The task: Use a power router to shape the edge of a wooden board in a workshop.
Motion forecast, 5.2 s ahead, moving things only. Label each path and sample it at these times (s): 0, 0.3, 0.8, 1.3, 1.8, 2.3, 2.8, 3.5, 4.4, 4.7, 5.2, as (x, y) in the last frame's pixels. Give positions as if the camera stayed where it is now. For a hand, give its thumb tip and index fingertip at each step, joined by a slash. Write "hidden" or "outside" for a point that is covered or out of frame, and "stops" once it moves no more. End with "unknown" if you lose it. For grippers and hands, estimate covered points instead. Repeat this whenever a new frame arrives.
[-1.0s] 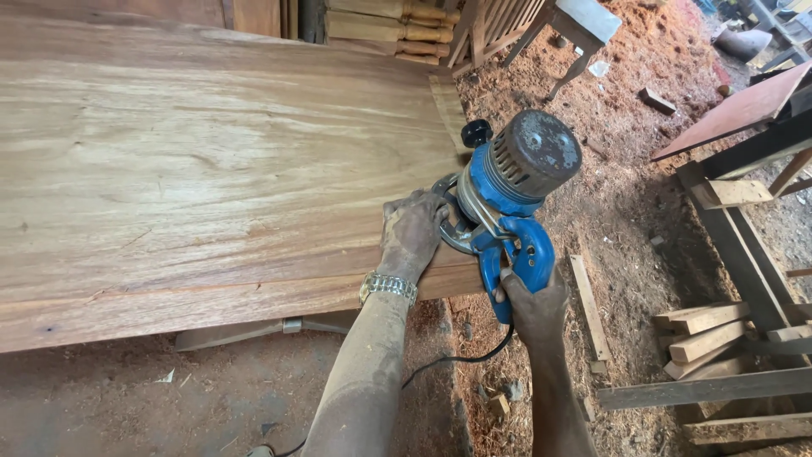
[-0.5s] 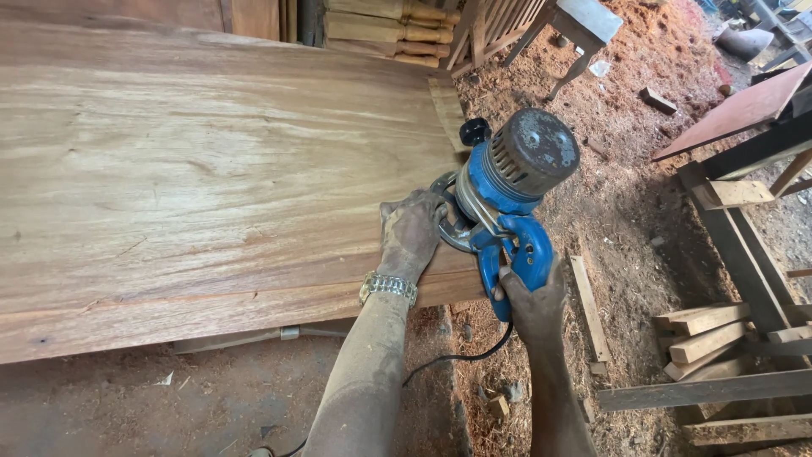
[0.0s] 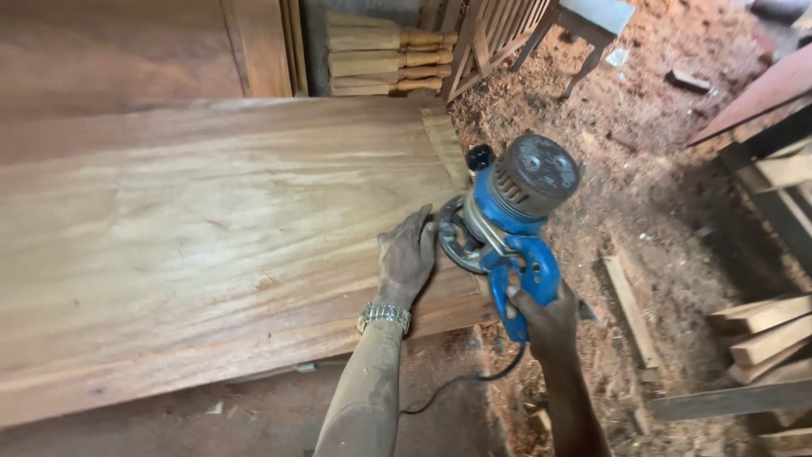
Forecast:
blue power router: (514, 216) (599, 251) (615, 299) (526, 236) (498, 218) (485, 212) (484, 209) stops
left hand: (431, 228)/(428, 209) (414, 238)/(422, 217) (418, 237)/(426, 222) (430, 243)/(430, 212) (436, 236)/(437, 223) (428, 234)/(432, 221) (427, 228)/(428, 219) stops
right hand: (513, 293)/(518, 263) (582, 327)/(596, 309) (601, 374)/(617, 357) (518, 310)/(533, 295) (487, 296)/(496, 281) (477, 286)/(485, 259) (479, 283)/(491, 253) (476, 281)/(484, 245) (479, 278)/(490, 263) stops

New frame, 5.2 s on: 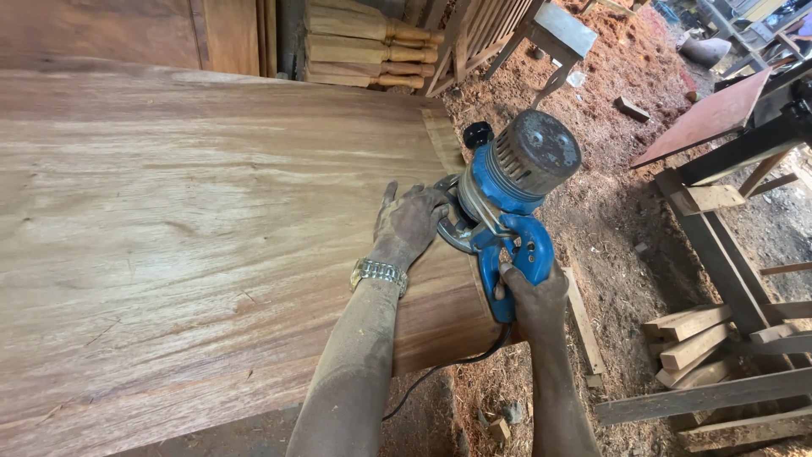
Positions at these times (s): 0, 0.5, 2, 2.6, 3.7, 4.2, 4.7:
blue power router: (510, 190) (512, 195) (513, 202) (616, 320) (511, 226) (550, 237) (576, 314)
left hand: (446, 207)/(447, 204) (447, 211)/(448, 202) (449, 217)/(450, 207) (429, 228)/(441, 206) (461, 229)/(440, 201) (425, 218)/(424, 205) (420, 234)/(422, 222)
right hand: (505, 266)/(513, 257) (504, 270)/(514, 257) (507, 278)/(519, 246) (593, 394)/(615, 364) (514, 291)/(528, 273) (552, 312)/(555, 290) (584, 377)/(583, 359)

